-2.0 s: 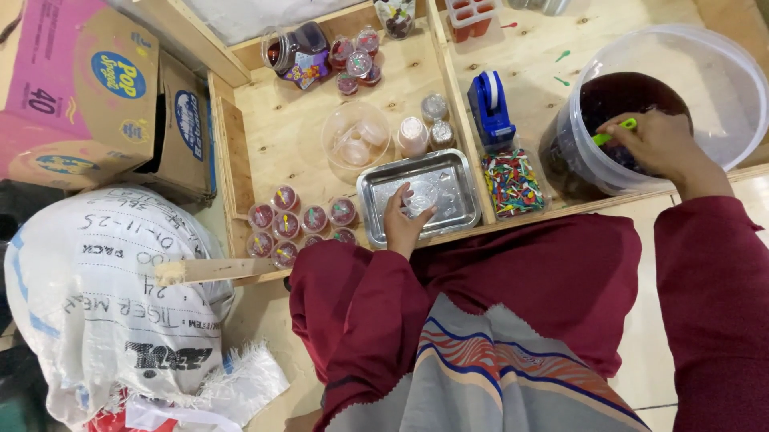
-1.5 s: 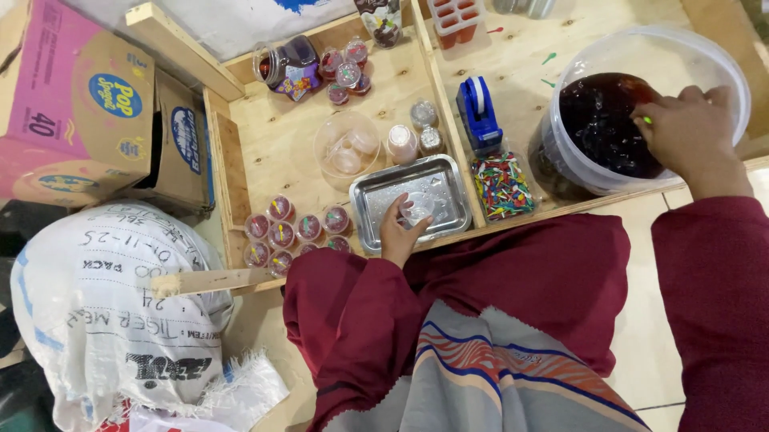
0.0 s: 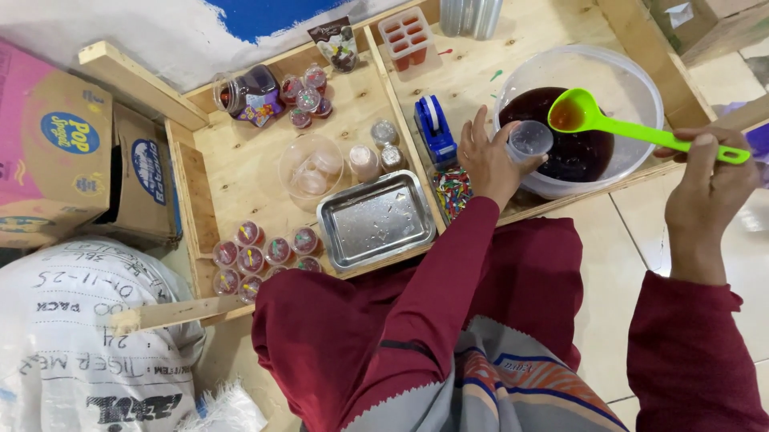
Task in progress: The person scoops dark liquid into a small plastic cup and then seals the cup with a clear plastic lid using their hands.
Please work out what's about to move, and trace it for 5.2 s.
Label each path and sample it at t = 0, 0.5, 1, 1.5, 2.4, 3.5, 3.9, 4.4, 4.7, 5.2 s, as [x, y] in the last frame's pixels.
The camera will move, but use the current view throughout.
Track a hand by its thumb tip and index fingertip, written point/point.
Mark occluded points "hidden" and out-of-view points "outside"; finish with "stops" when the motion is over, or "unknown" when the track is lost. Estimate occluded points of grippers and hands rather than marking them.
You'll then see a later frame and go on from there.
green plastic ladle: [625, 127] [581, 142] [592, 129] [616, 130] [587, 144] [616, 135] [616, 135] [584, 149] [598, 134] [583, 142]
right hand: [707, 133]/[680, 135] [615, 179]/[607, 181] [616, 143]/[608, 146] [670, 139]/[655, 133] [636, 191]/[615, 189] [672, 150]/[659, 147] [691, 172]/[660, 168] [622, 204]/[610, 198] [637, 178]/[618, 179] [608, 151]/[601, 152]

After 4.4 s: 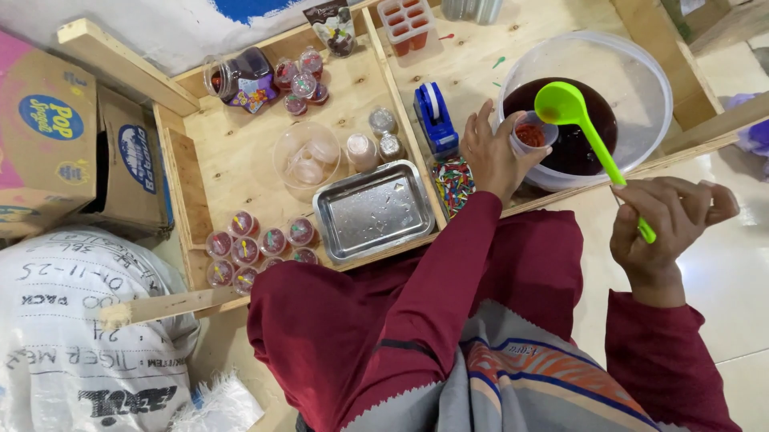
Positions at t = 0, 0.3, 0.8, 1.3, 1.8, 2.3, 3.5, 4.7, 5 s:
green plastic ladle: [594, 142] [608, 126] [590, 133] [631, 122] [586, 154] [607, 127] [624, 131] [600, 130] [625, 125]
right hand: [631, 200]/[618, 193] [647, 172]/[627, 173] [615, 143]/[607, 144] [704, 153]/[681, 146] [619, 211]/[609, 205] [638, 145]/[625, 147] [702, 169]/[673, 166] [623, 140]/[616, 140] [681, 143]/[661, 137]

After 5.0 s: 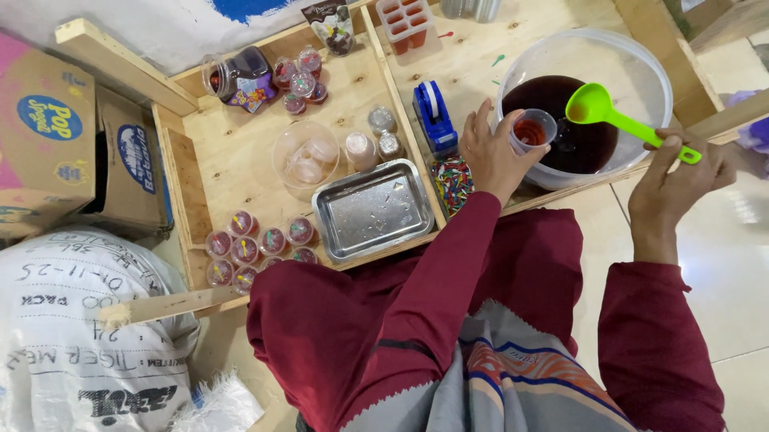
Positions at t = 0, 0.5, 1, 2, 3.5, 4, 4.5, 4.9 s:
green plastic ladle: [624, 122] [615, 129] [590, 140] [629, 121] [615, 128] [608, 132] [596, 135] [603, 130]
right hand: [680, 140]/[660, 134] [692, 172]/[661, 169] [623, 200]/[611, 193] [703, 148]/[676, 140] [667, 146]/[644, 141] [668, 173]/[640, 168] [624, 192]/[615, 186] [627, 144]/[620, 145]

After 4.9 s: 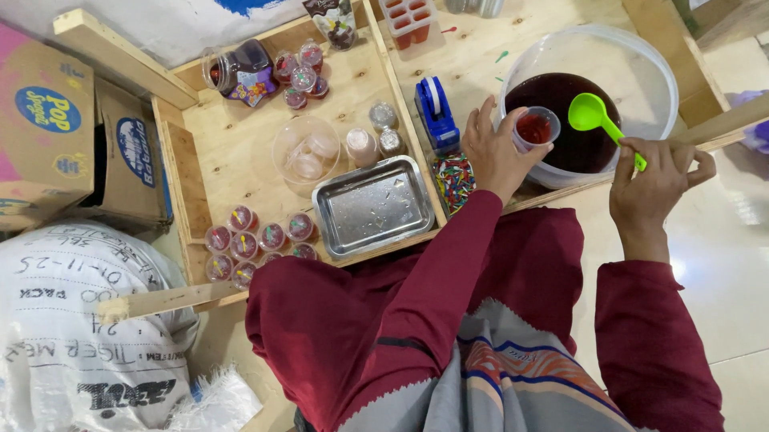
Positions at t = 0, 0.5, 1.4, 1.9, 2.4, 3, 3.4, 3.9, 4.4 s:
green plastic ladle: [607, 127] [626, 125] [593, 140] [577, 146] [586, 135] [593, 130] [610, 133] [614, 133] [626, 135]
small clear plastic cup: [535, 128] [535, 129] [536, 127] [528, 126] [483, 143] [493, 151] [514, 142] [520, 144] [509, 149]
left hand: [550, 146]/[527, 114] [550, 145]/[526, 114] [556, 143]/[528, 110] [547, 146]/[513, 109] [500, 157]/[471, 125] [510, 168]/[482, 135] [529, 161]/[503, 124] [537, 164]/[511, 128] [526, 168]/[499, 132]
right hand: [631, 142]/[624, 143] [687, 142]/[666, 136] [633, 203]/[619, 196] [602, 229]/[595, 214] [661, 201]/[641, 184] [611, 144]/[607, 147] [659, 152]/[638, 144] [653, 147]/[639, 146] [718, 183]/[679, 174]

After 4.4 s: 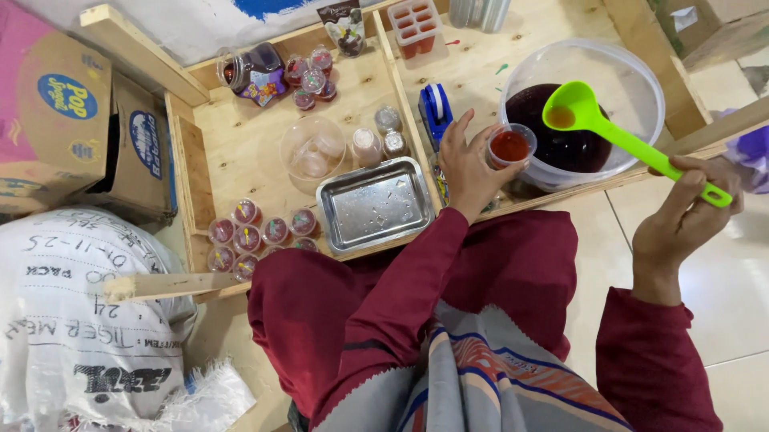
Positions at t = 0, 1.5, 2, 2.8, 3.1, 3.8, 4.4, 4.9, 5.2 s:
green plastic ladle: [619, 137] [423, 209] [416, 210] [419, 218] stops
small clear plastic cup: [509, 146] [385, 207] stops
clear plastic cup lid: hidden hidden hidden hidden hidden hidden [301, 164] [350, 188] [363, 198]
left hand: [526, 163]/[501, 129] [390, 219]/[366, 200] [393, 216]/[371, 193] [311, 182]/[314, 175] [294, 183]/[276, 172] [275, 180]/[258, 172] [282, 174]/[308, 169] [346, 192]/[339, 178] [365, 198]/[359, 183]
right hand: [701, 171]/[666, 166] [427, 234]/[426, 221] [411, 249]/[414, 233] [340, 170]/[337, 159] [315, 154]/[305, 145] [308, 146]/[306, 146] [315, 159]/[312, 157] [355, 209]/[346, 172] [368, 214]/[354, 174]

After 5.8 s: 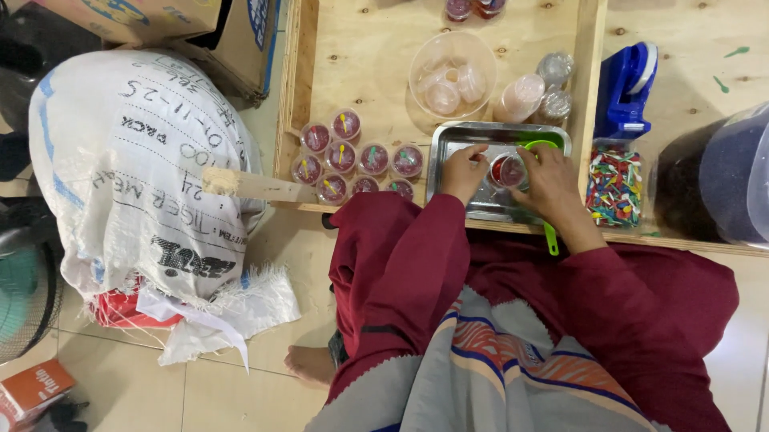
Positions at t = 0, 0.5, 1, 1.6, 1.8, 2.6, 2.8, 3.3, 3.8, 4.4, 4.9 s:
small clear plastic cup: [505, 173] [505, 174] [505, 173] [501, 174] [499, 174] [505, 177] [506, 175] [503, 177] [497, 180] [492, 187] [489, 187]
clear plastic cup lid: [509, 169] [506, 170] [506, 169] [502, 168] [501, 169] [507, 172] [508, 170] [507, 173] [501, 177] [494, 183] [492, 184]
left hand: [487, 161]/[487, 147] [497, 171]/[494, 162] [495, 168]/[493, 161] [489, 166]/[499, 155] [490, 165]/[501, 155] [502, 194]/[499, 158] [499, 178]/[500, 158] [494, 186]/[506, 159] [497, 176]/[491, 167] [492, 180]/[483, 170] [494, 181]/[485, 172]
right hand: [511, 189]/[518, 150] [506, 189]/[509, 152] [507, 190]/[507, 151] [502, 190]/[508, 153] [497, 192]/[512, 153] [518, 191]/[510, 159] [515, 190]/[510, 160] [508, 188]/[518, 167] [512, 171]/[510, 160] [496, 179]/[497, 173] [498, 178]/[502, 175]

